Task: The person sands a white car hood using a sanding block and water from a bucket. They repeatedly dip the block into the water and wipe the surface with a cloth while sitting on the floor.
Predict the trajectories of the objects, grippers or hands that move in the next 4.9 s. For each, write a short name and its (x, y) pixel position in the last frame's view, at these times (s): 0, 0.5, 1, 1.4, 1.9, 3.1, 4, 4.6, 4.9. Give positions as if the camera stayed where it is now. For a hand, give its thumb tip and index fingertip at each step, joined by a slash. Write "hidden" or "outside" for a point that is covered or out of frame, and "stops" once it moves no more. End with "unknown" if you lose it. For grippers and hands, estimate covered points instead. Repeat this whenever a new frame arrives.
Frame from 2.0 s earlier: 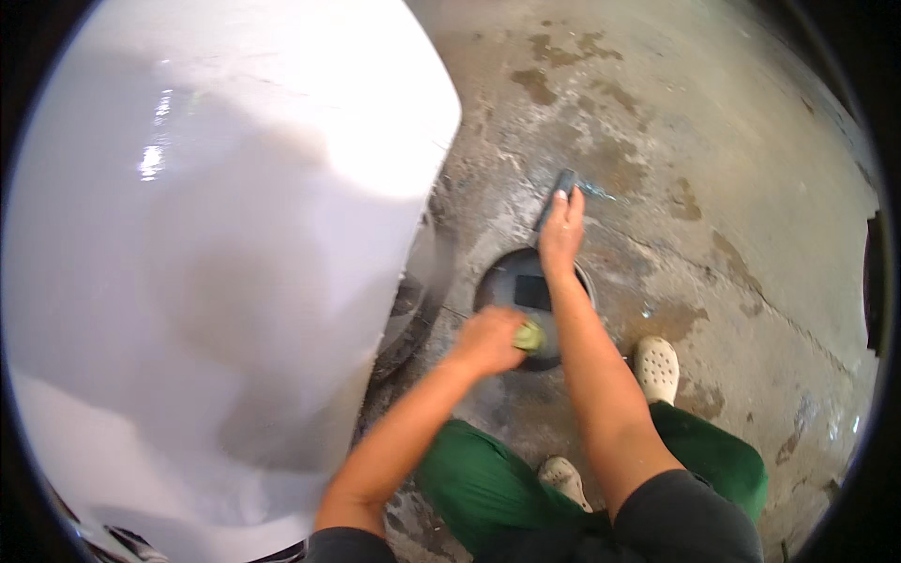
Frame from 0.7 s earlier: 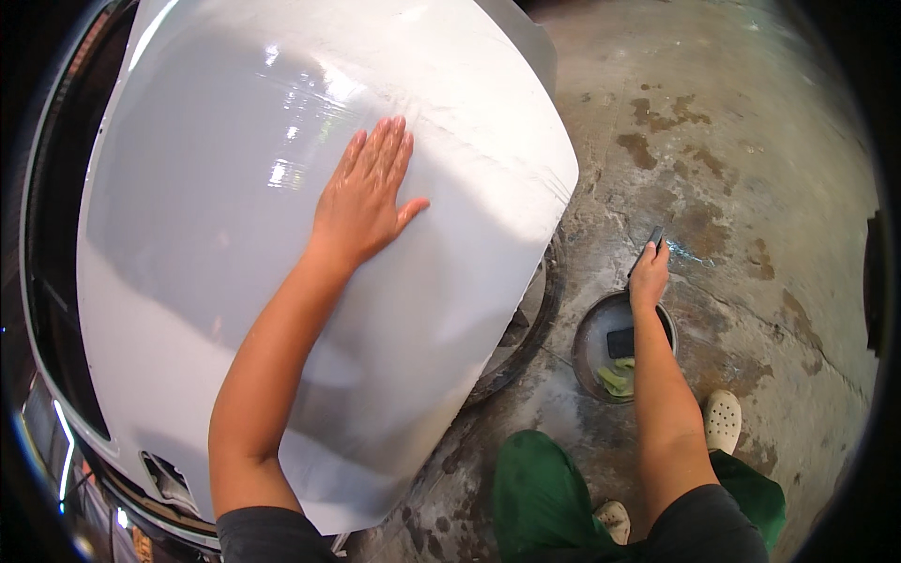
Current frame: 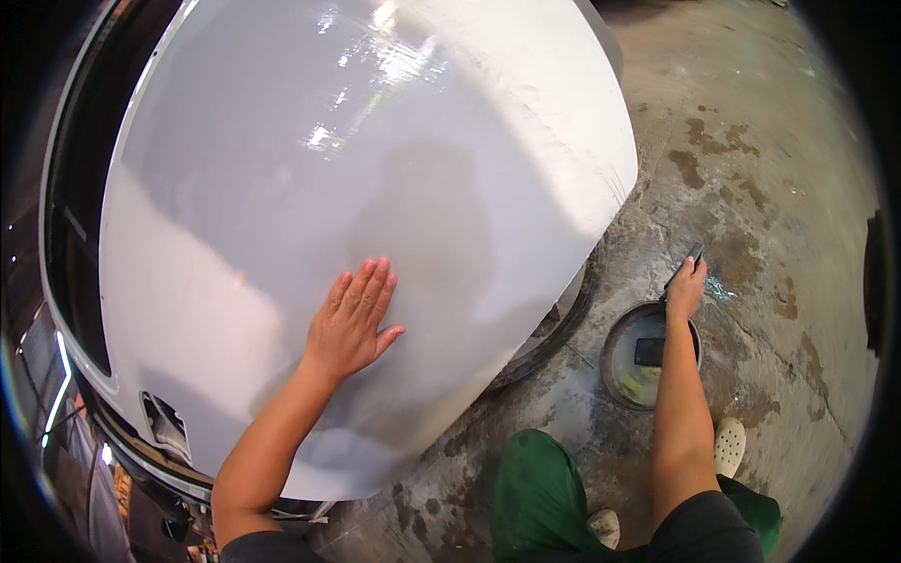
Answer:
sanding block wrapped in dark sandpaper: (686, 266) (684, 270) (690, 264) (686, 265) (684, 269) (689, 265) (675, 345) (620, 353) (630, 360)
left hand: (400, 327)/(390, 272) (392, 313)/(378, 256) (419, 75)/(403, 18) (324, 180)/(305, 112) (293, 255)/(262, 192) (344, 245)/(313, 181) (633, 385)/(630, 370) (609, 358)/(624, 347) (613, 364)/(626, 350)
right hand: (692, 258)/(700, 258) (691, 260)/(700, 259) (693, 257)/(703, 257) (693, 256)/(702, 255) (693, 257)/(702, 255) (694, 255)/(702, 256) (658, 354)/(670, 344) (498, 287)/(511, 231) (327, 232)/(317, 159)

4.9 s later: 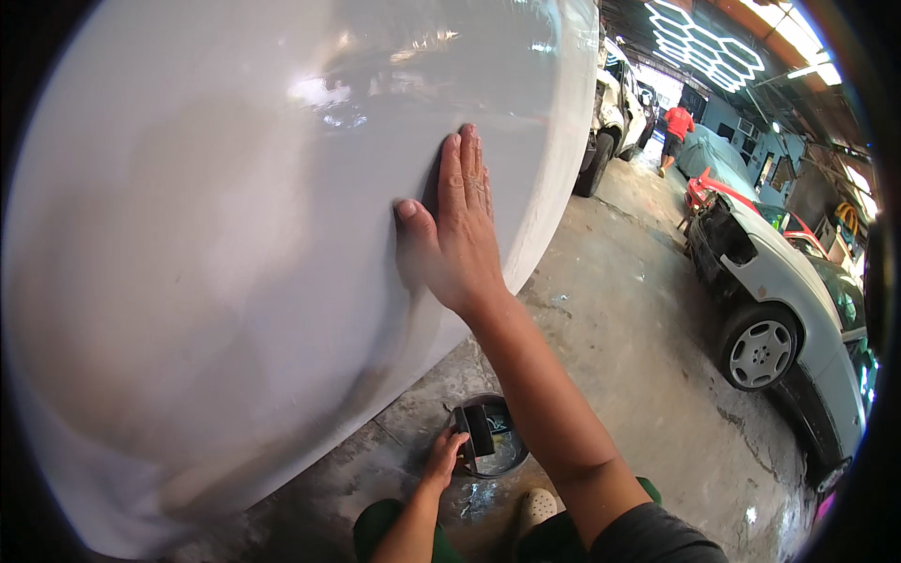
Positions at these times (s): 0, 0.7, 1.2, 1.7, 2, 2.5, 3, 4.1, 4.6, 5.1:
yellow-green cloth: hidden hidden hidden hidden hidden hidden hidden hidden (466, 442) (466, 465)
sanding block wrapped in dark sandpaper: (474, 434) (460, 431) (464, 425) (488, 427) (484, 429) (473, 423) (472, 425) (475, 432) (545, 402) (517, 432)
left hand: (463, 435)/(466, 427) (452, 437)/(455, 433) (460, 437)/(458, 429) (456, 450)/(451, 415) (452, 447)/(467, 421) (440, 426)/(450, 422) (450, 432)/(457, 429) (457, 436)/(460, 432) (477, 461)/(471, 445) (478, 443)/(469, 451)
right hand: (401, 202)/(457, 139) (482, 356)/(511, 330) (461, 456)/(467, 439) (501, 430)/(495, 428) (510, 422)/(497, 426) (479, 443)/(493, 416) (461, 456)/(477, 426) (485, 450)/(490, 425) (543, 394)/(533, 391) (518, 431)/(513, 432)

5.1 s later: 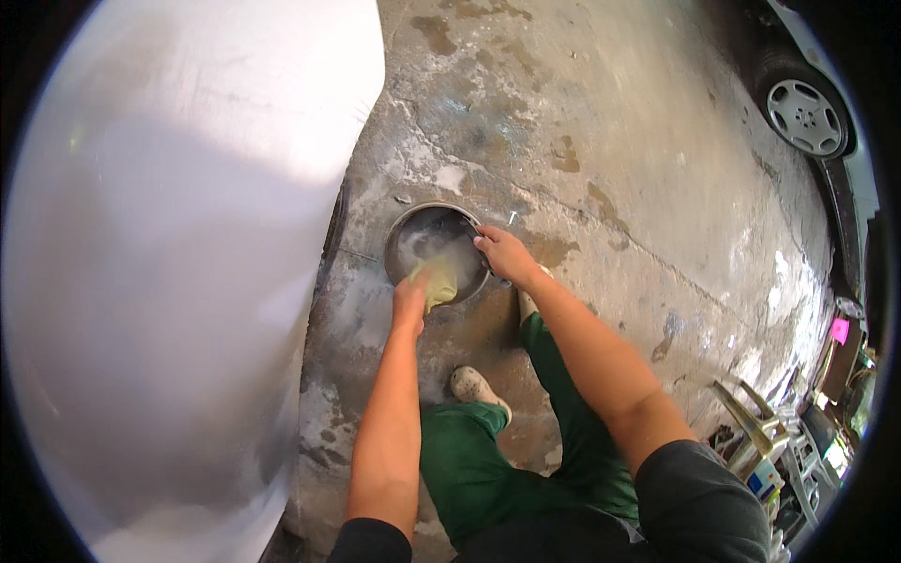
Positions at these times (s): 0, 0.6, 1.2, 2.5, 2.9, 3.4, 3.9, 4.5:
yellow-green cloth: (438, 281) (433, 326) hidden hidden hidden hidden hidden hidden
sanding block wrapped in dark sandpaper: (480, 236) (446, 263) (263, 308) (94, 353) (112, 215) (100, 358) (106, 424) (83, 413)
left hand: (432, 271)/(433, 271) (446, 313)/(429, 305) unknown
right hand: (478, 241)/(479, 231) (442, 271)/(450, 258) (267, 297)/(296, 263) (118, 386)/(101, 353) (117, 300)/(105, 257) (125, 387)/(101, 365) (122, 413)/(95, 394) (100, 403)/(74, 375)

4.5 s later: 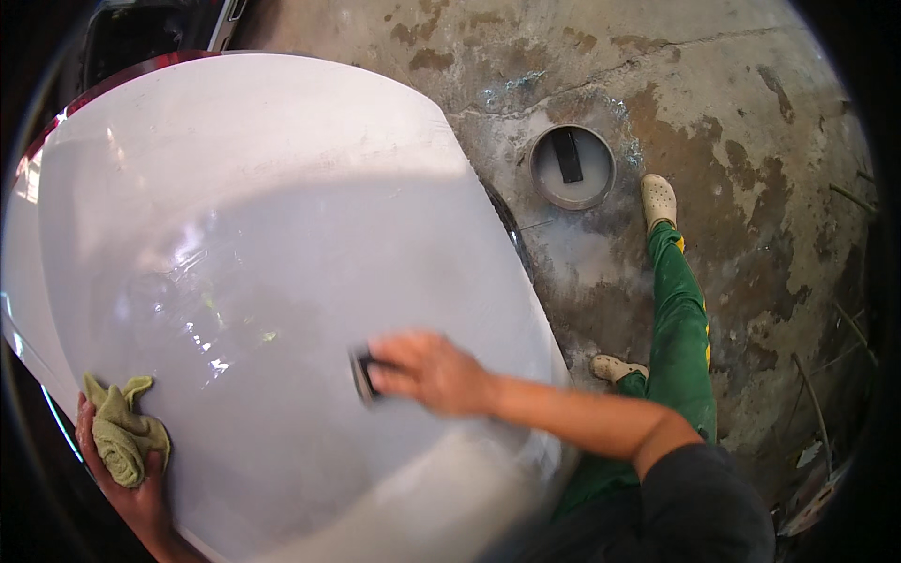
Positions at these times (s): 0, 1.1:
sanding block wrapped in dark sandpaper: (373, 374) (419, 231)
right hand: (387, 363)/(361, 344) (430, 248)/(417, 222)

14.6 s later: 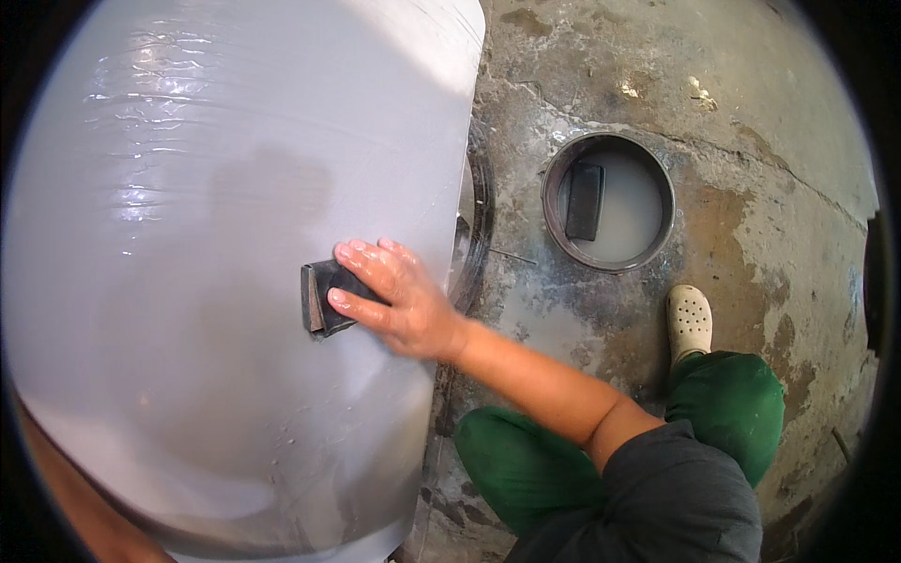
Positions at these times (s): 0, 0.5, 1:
sanding block wrapped in dark sandpaper: (338, 294) (330, 314) (544, 128)
right hand: (375, 275)/(344, 257) (364, 296)/(331, 283) (542, 131)/(549, 118)

